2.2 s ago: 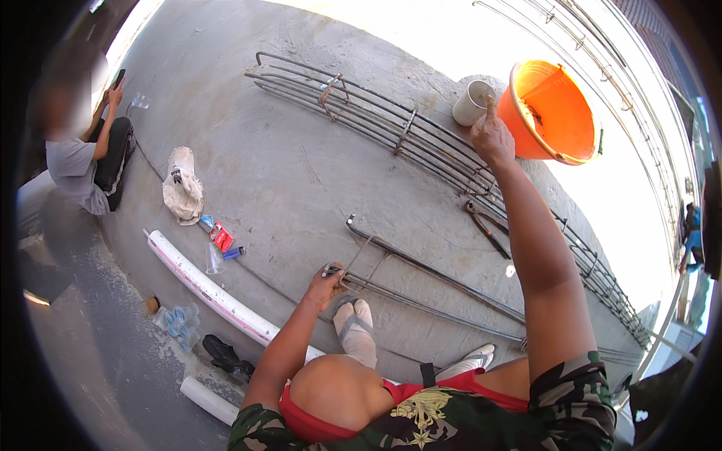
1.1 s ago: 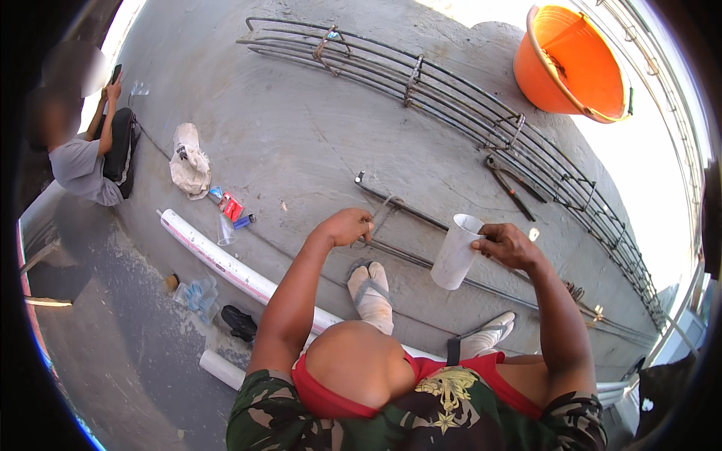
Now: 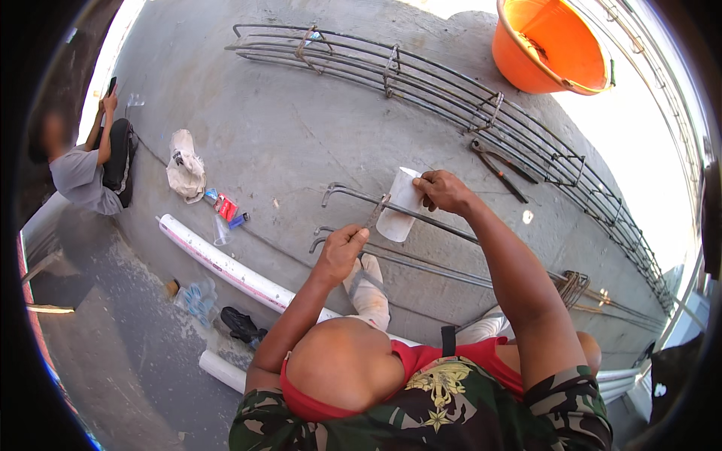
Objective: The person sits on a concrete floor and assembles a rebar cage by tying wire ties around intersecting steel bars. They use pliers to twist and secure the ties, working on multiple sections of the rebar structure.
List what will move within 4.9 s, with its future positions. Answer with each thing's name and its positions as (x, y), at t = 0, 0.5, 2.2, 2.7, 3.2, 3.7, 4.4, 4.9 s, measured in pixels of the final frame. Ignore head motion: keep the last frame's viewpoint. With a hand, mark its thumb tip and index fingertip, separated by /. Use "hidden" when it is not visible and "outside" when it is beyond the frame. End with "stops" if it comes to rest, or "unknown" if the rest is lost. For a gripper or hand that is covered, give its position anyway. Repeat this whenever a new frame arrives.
short white PVC pipe piece: (400, 204) (463, 250) stops
hooked rebar rods with stacked stirrups: (474, 259) (508, 268) (504, 259) (507, 259) (517, 260) (486, 273) (491, 273) (528, 281)
rectangular steel stirrup: (376, 214) (375, 213) (396, 220) (391, 228) (400, 235) (415, 238) (433, 242) (433, 242)
left hand: (365, 231)/(366, 240) (364, 229)/(365, 243) (322, 248)/(318, 225) (326, 232)/(326, 233) (326, 228)/(330, 234) (324, 229)/(330, 234) (304, 248)/(306, 236) (521, 296)/(559, 325)
right hand: (415, 180)/(418, 191) (472, 224)/(476, 229) (418, 218)/(426, 196) (386, 241)/(399, 189) (400, 242)/(413, 200) (425, 243)/(426, 202) (465, 194)/(463, 194) (619, 162)/(609, 153)

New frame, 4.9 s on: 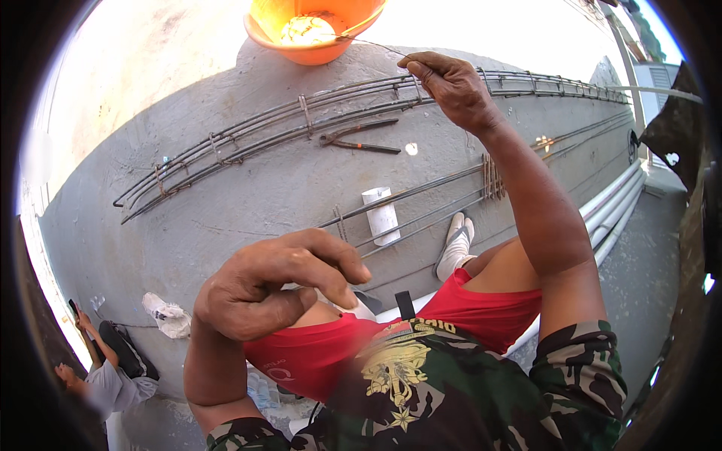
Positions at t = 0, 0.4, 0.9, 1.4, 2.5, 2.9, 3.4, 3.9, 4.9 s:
short white PVC pipe piece: (381, 216) (381, 216) (381, 216) (378, 220) (360, 178) stops
hooked rebar rods with stacked stirrups: (440, 197) (440, 197) (440, 197) (434, 198) (430, 162) (437, 158) (438, 164) stops
thin tie wire: (381, 46) (581, 196) (524, 210) hidden hidden hidden (438, 132) (310, 204) (193, 253)
right hand: (408, 67)/(398, 65) (589, 212)/(587, 208) (524, 238)/(518, 242) (405, 238)/(400, 253) (385, 189)/(375, 198) (418, 207)/(418, 221) (461, 134)/(447, 134) (349, 189)/(329, 177) (287, 226)/(274, 218)

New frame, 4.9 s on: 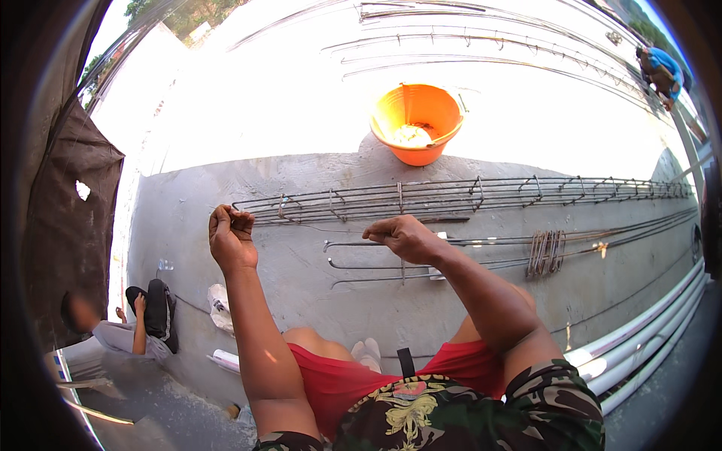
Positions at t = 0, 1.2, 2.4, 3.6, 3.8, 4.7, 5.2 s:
hooked rebar rods with stacked stirrups: (491, 251) (491, 251) (475, 255) (483, 258) (486, 254) stops
thin tie wire: (310, 228) hidden hidden hidden hidden hidden (407, 281)
left hand: (217, 208)/(224, 208) (262, 201)/(270, 200) (344, 279)/(345, 281) (371, 298)/(369, 289) (391, 292)/(391, 286) (402, 284)/(400, 287) (407, 285)/(405, 286)
right hand: (372, 238)/(366, 235) (148, 240)/(148, 235) (421, 280)/(420, 286) (405, 286)/(406, 288) (401, 283)/(403, 286) (408, 280)/(410, 281) (409, 279)/(409, 280)

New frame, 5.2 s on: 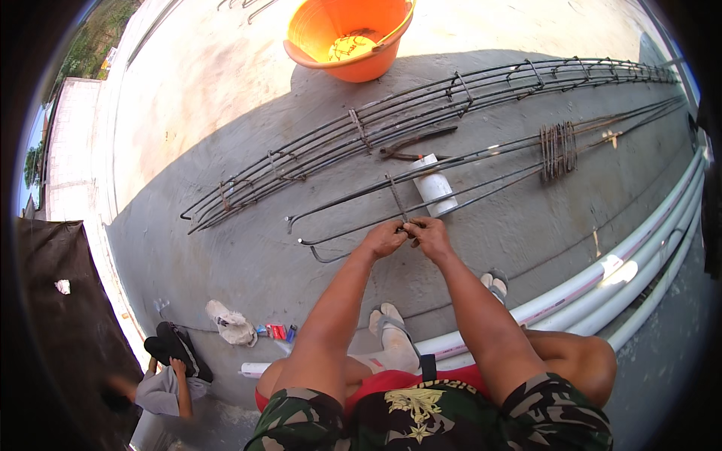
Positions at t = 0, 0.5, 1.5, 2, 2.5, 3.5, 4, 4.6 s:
thin tie wire: (405, 227) (427, 226) (427, 239) (428, 241) (428, 235) (409, 230) stops
left hand: (407, 232)/(405, 232) (418, 231)/(410, 232) (418, 229)/(411, 230) (420, 229)/(412, 226) (417, 225)/(410, 228) (411, 227)/(402, 222) (411, 226)/(403, 217) (408, 229)/(414, 216)
right hand: (406, 225)/(407, 224) (437, 221)/(433, 216) (435, 249)/(434, 247) (440, 257)/(437, 248) (431, 242)/(428, 234) (418, 232)/(413, 231) stops

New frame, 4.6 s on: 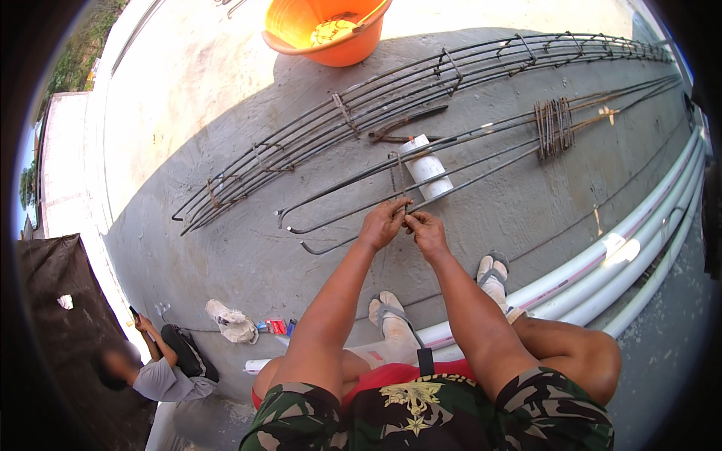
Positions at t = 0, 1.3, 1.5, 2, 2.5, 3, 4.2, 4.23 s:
rectangular steel stirrup: (398, 177) (387, 184) (382, 183) (381, 184) (386, 184) (386, 178) (391, 180) (392, 180)
left hand: (401, 214)/(406, 200) (402, 219)/(398, 212) (403, 215)/(397, 203) (394, 210)/(396, 205) (391, 212)/(400, 209) (405, 198)/(397, 210) (414, 201)/(409, 213) (414, 201)/(409, 213)
right hand: (406, 217)/(404, 219) (407, 216)/(410, 218) (405, 214)/(409, 215) (404, 213)/(409, 215) (399, 213)/(408, 219) (406, 212)/(408, 218) (417, 232)/(418, 229) (416, 233)/(417, 230)

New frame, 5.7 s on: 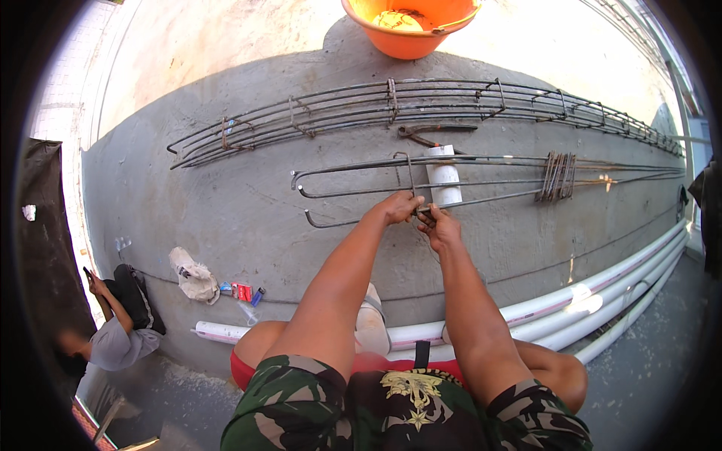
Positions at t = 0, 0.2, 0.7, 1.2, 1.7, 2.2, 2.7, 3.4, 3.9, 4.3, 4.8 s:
hooked rebar rods with stacked stirrups: (496, 178) (495, 178) (494, 177) (491, 177) (493, 177) (494, 175) (484, 180) (476, 183) (489, 177) stops
thin tie wire: (421, 212) (419, 211) (420, 208) (419, 208) (417, 214) (422, 215) (414, 218) (410, 229) (415, 223) (425, 216) (427, 216)
long-handled pliers: (431, 134) (431, 134) (431, 134) (431, 134) (431, 134) (431, 134) (431, 134) (432, 131) (483, 211) (454, 233) (449, 235)
right hand: (432, 204)/(428, 206) (432, 202)/(427, 207) (431, 200)/(425, 204) (428, 199)/(422, 207) (429, 202)/(424, 208) (449, 186)/(458, 196) (465, 148)/(469, 140) (458, 131)/(456, 127) (515, 241)/(501, 221) (468, 262)/(472, 233) (461, 257)/(469, 227)

